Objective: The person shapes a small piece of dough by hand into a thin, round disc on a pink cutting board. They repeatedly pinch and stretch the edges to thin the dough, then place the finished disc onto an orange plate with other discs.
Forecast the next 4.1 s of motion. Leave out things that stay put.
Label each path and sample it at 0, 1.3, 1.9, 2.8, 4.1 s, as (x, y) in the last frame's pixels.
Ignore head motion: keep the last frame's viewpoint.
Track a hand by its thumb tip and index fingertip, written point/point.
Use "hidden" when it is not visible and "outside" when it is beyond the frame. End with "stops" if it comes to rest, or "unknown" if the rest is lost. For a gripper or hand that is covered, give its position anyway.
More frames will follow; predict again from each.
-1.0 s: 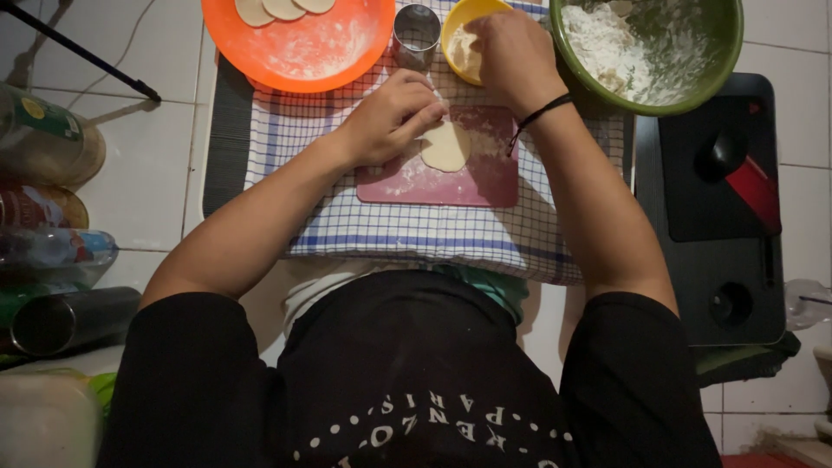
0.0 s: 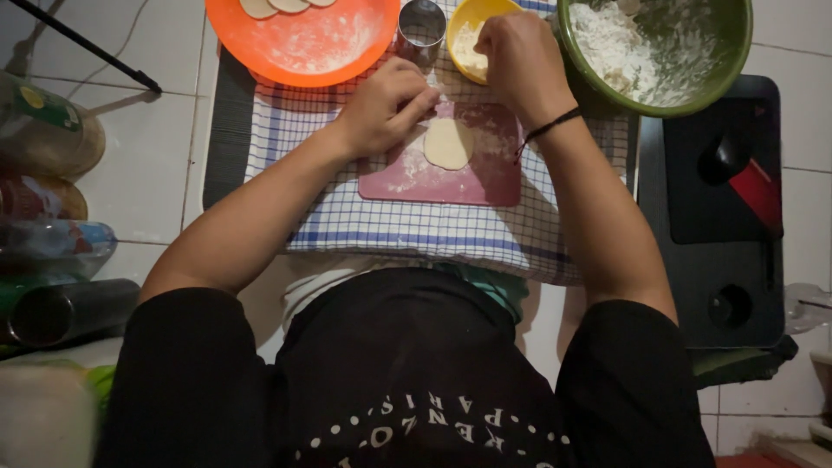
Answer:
right hand: (491, 41)/(494, 55) (464, 124)/(455, 126) (440, 226)/(449, 155) (432, 192)/(451, 129) (413, 211)/(424, 148)

